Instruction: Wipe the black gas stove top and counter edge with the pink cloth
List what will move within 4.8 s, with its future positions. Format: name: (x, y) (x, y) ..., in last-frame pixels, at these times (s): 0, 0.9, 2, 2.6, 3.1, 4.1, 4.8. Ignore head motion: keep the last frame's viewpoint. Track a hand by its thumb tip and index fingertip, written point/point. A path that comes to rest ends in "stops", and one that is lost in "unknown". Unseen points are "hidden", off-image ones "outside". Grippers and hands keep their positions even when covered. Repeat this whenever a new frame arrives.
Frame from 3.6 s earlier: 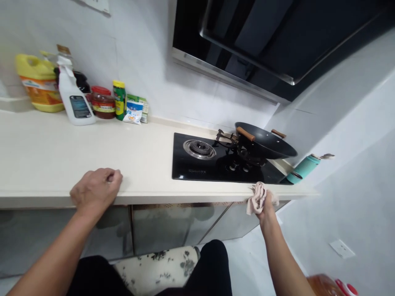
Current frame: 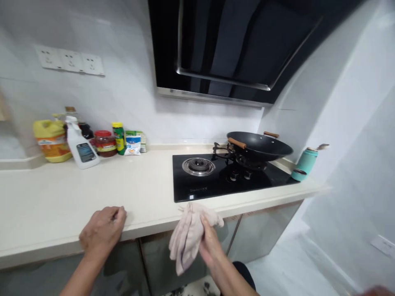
pink cloth: (191, 233) (219, 178) (165, 215) (248, 189) (184, 209) (181, 186) (177, 160)
right hand: (200, 217)/(195, 215) (213, 173)/(220, 168) (160, 207)/(159, 206) (247, 182)/(246, 181) (177, 201)/(175, 197) (206, 160)/(205, 167) (200, 165)/(199, 171)

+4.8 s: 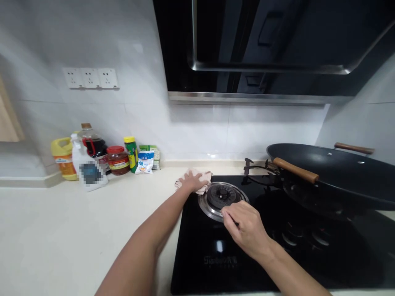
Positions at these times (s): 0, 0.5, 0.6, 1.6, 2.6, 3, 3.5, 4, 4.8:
pink cloth: (195, 182) (184, 177) (174, 179) (129, 196) (152, 275) outside (137, 205) (163, 232) (157, 192)
left hand: (208, 181)/(200, 174) (192, 176)/(189, 171) (183, 179)/(180, 173) (146, 190)/(137, 184) (170, 274)/(174, 247) outside/(138, 290) (151, 203)/(147, 193) (175, 235)/(176, 215) (166, 191)/(165, 183)
right hand: (225, 213)/(223, 222) (229, 212)/(228, 218) (229, 211)/(230, 219) (224, 212)/(226, 223) (233, 206)/(237, 215) (234, 211)/(236, 220) (228, 212)/(233, 220) (232, 212)/(236, 220) (228, 215)/(232, 223)

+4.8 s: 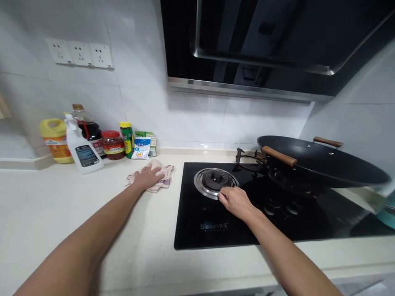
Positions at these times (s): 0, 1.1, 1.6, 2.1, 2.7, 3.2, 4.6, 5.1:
pink cloth: (153, 176) (118, 230) (115, 292) outside (178, 277) (181, 239) (275, 267) (217, 253)
left hand: (163, 175)/(161, 169) (136, 231)/(133, 212) (123, 295)/(135, 258) outside outside/(191, 270) (190, 236)/(191, 216) outside/(286, 244) (163, 246)/(168, 228)

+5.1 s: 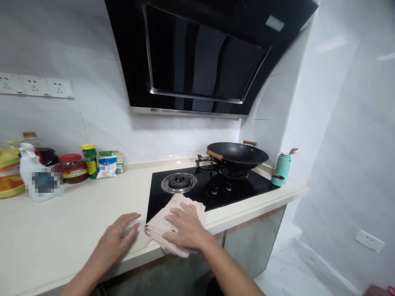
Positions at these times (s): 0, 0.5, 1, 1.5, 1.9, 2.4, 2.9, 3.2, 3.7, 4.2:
pink cloth: (177, 223) (240, 205) (251, 203) (138, 253) (98, 268) (199, 230) (250, 208) (219, 221) (105, 268) (194, 207)
left hand: (138, 227)/(141, 218) (91, 242)/(94, 238) (86, 241)/(86, 242) (87, 243)/(86, 242) (83, 243)/(84, 244) (83, 244)/(83, 244) (83, 247)/(86, 245) (85, 246)/(88, 246) (82, 250)/(86, 247) (80, 249)/(85, 247)
right hand: (164, 236)/(165, 218) (237, 200)/(236, 195) (247, 198)/(250, 198) (129, 280)/(137, 249) (98, 293)/(86, 285) (207, 236)/(199, 235) (259, 219)/(248, 206) (225, 237)/(215, 220) (103, 279)/(101, 257) (192, 206)/(194, 201)

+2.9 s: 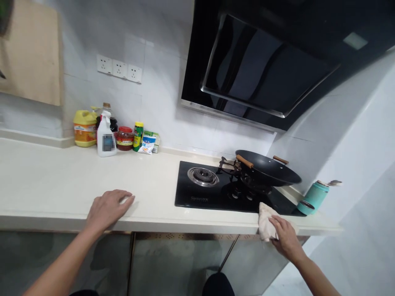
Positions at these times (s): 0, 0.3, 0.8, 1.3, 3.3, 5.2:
pink cloth: (267, 222) (235, 221) (144, 219) (214, 200) (203, 168) (222, 181)
left hand: (132, 197)/(131, 197) (133, 197)/(132, 198) (130, 199)/(130, 199) (130, 198)/(130, 198) (191, 208)/(193, 196) (182, 194)/(184, 188)
right hand: (275, 236)/(266, 219) (238, 238)/(232, 219) (143, 226)/(143, 210) (214, 199)/(216, 196) (204, 168)/(204, 168) (212, 180)/(214, 177)

